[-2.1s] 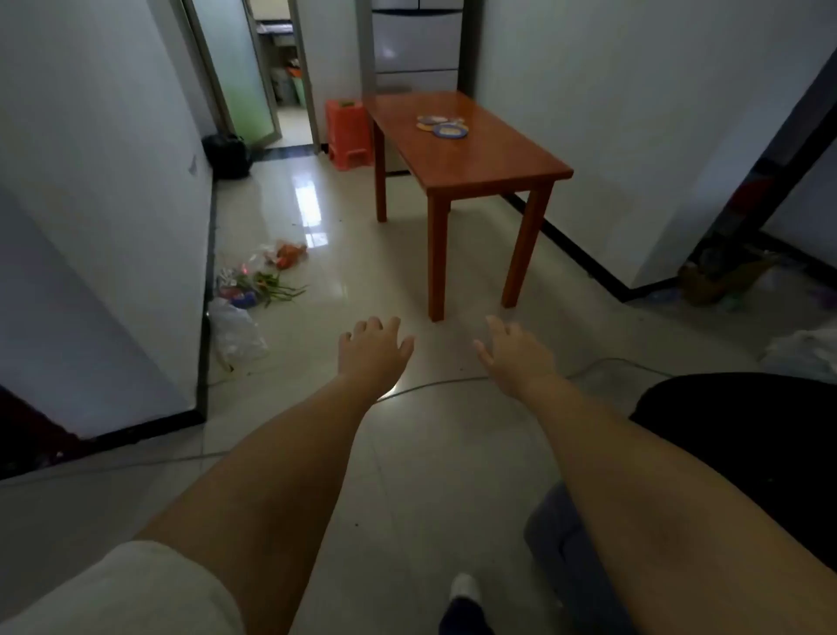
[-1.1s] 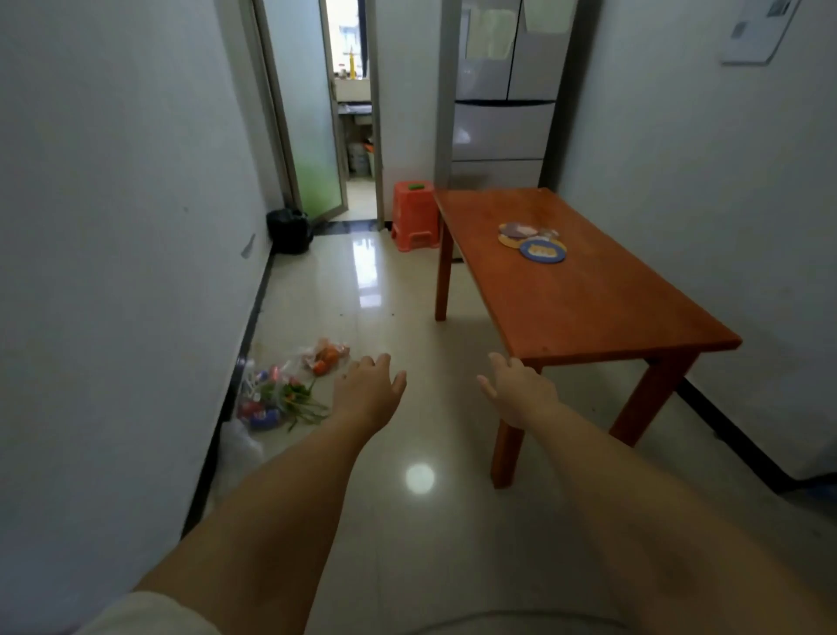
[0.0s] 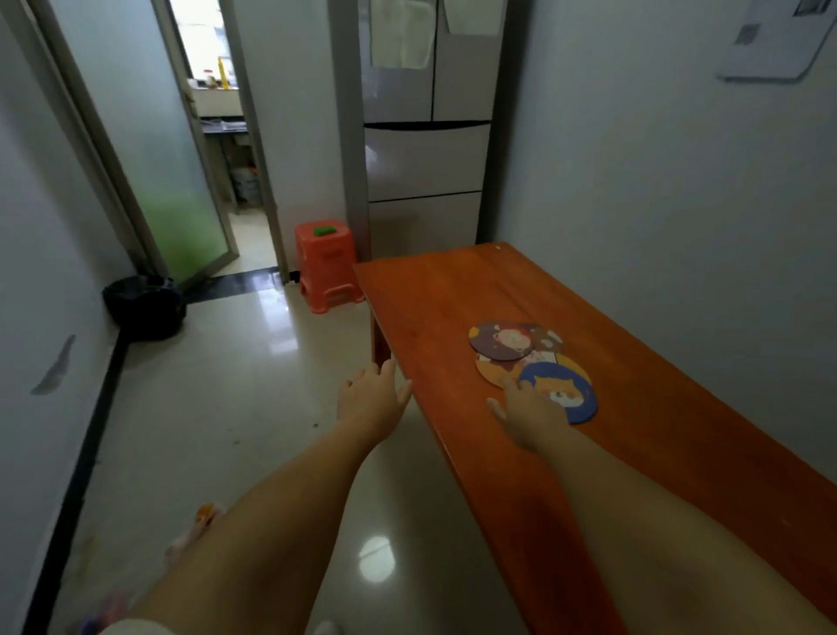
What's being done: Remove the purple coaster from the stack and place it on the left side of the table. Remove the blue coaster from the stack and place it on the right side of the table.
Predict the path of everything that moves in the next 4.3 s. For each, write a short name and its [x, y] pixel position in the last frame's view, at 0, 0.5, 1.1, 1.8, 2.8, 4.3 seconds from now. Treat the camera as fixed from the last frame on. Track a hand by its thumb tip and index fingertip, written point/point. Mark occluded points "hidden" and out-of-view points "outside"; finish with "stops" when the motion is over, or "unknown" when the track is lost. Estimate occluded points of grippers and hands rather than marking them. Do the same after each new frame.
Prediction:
purple coaster with pink bear: [500, 340] [500, 340] [498, 345] [481, 320] [408, 298] [408, 296]
left hand: [409, 381]/[391, 367] [457, 312]/[450, 304] [481, 334]/[472, 329] [452, 312]/[452, 302] [398, 283]/[401, 283] [540, 370]/[538, 370]
right hand: [488, 398]/[502, 374] [508, 344]/[529, 337] [517, 351]/[538, 349] [510, 328]/[511, 322] [427, 304]/[438, 308] [581, 417]/[600, 434]

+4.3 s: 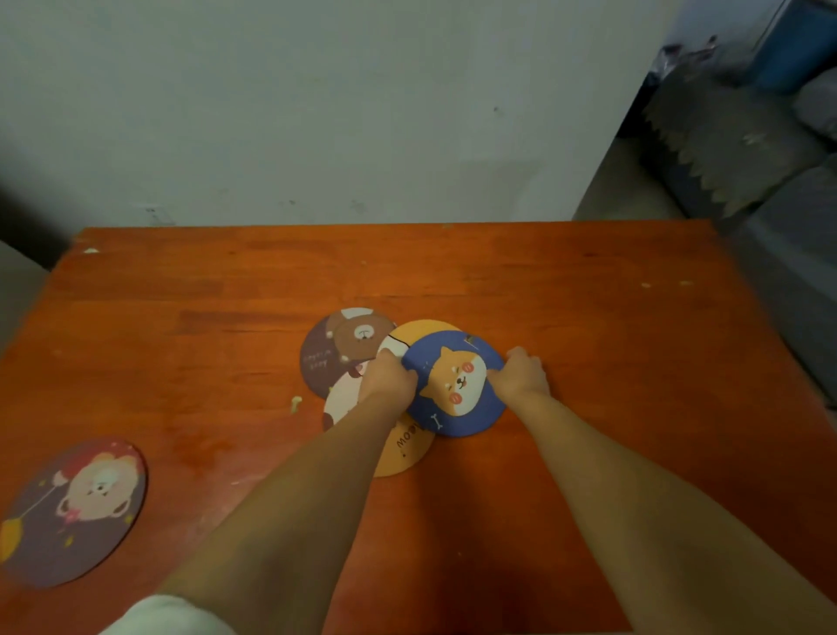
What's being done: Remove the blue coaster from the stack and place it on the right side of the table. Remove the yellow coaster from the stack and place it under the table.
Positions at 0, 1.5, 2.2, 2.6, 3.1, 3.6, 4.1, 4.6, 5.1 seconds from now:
blue dog coaster: [452, 382] [625, 489] [634, 482] stops
yellow Meow cat coaster: [379, 419] [379, 419] [379, 417] [380, 419] [602, 431] outside outside outside [798, 277]
left hand: [405, 371]/[396, 368] [560, 459]/[529, 439] [328, 399]/[317, 405] [328, 402]/[330, 406] [529, 393]/[534, 401] outside outside [830, 285]/outside [741, 316]/[756, 315]
right hand: [491, 370]/[509, 360] [646, 459]/[653, 418] [439, 401]/[446, 391] [433, 404]/[429, 410] [662, 418]/[665, 428] outside outside outside [762, 240]/[769, 239]

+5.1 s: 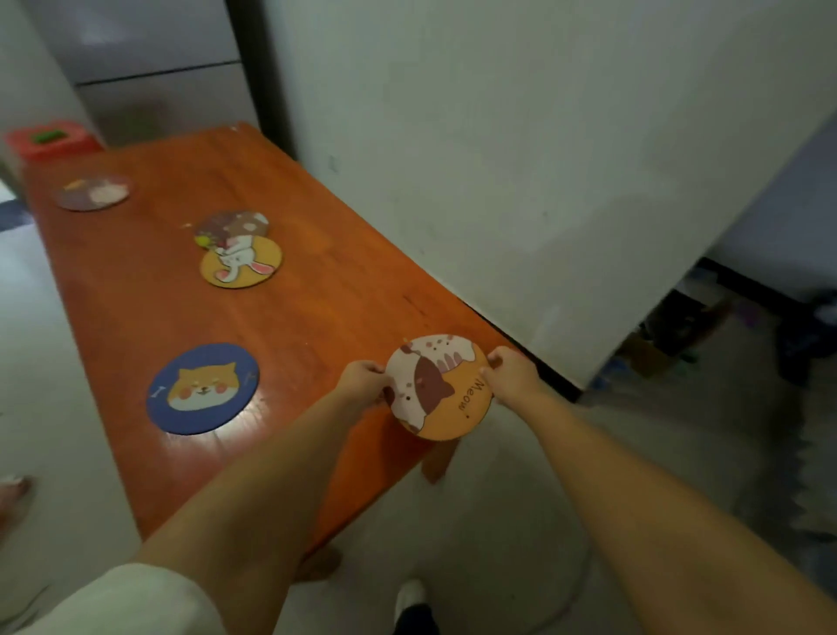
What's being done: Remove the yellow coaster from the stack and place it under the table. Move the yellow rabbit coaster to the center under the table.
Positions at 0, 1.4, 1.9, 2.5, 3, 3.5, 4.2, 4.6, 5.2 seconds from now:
yellow Meow cat coaster: [438, 386] [372, 412] stops
yellow rabbit coaster: [241, 261] [241, 261] [241, 261] [241, 261] [241, 261] [241, 261] [252, 261] [249, 250] [344, 253]
left hand: [390, 384]/[387, 384] [330, 421]/[303, 421] [361, 265]/[355, 282] [479, 208]/[475, 220] [396, 204]/[402, 210] [287, 234]/[295, 242] [255, 282]/[252, 304] [263, 283]/[259, 297] [357, 299]/[362, 281]
right hand: [482, 366]/[485, 368] [395, 370]/[403, 347] [439, 253]/[442, 253] [535, 189]/[530, 192] [442, 175]/[439, 179] [312, 191]/[309, 195] [237, 248]/[244, 237] [235, 244]/[237, 225] [316, 252]/[317, 234]

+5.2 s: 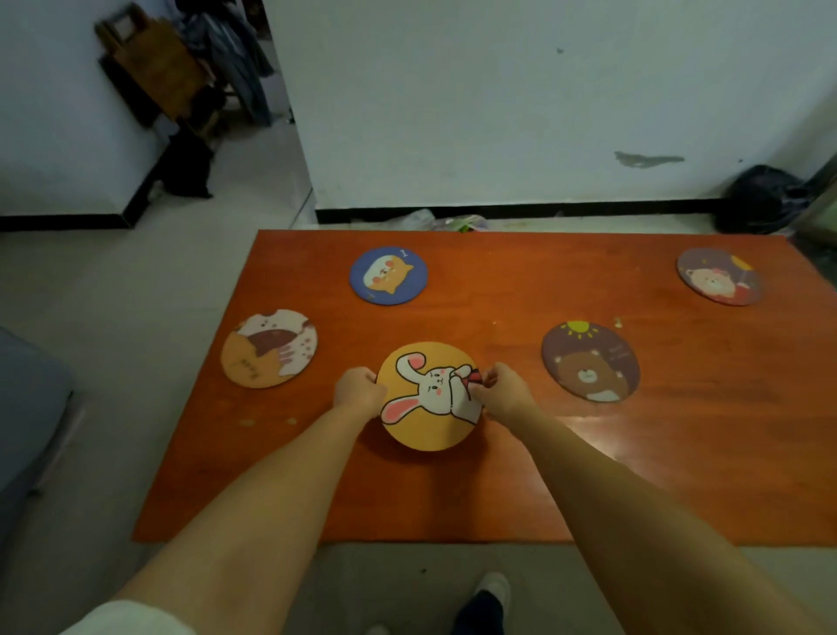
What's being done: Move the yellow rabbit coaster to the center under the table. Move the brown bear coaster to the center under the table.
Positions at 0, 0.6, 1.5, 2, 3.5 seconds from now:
yellow rabbit coaster: [429, 395] [381, 460] [414, 454] stops
brown bear coaster: [590, 361] [590, 361] [590, 361] [588, 361] outside
left hand: [375, 389]/[374, 390] [334, 446]/[331, 448] [507, 353]/[491, 347] [562, 349]/[538, 347] [799, 433]/[823, 440]
right hand: [472, 386]/[486, 386] [429, 446]/[441, 450] [607, 373]/[618, 373] [626, 355]/[636, 355] outside

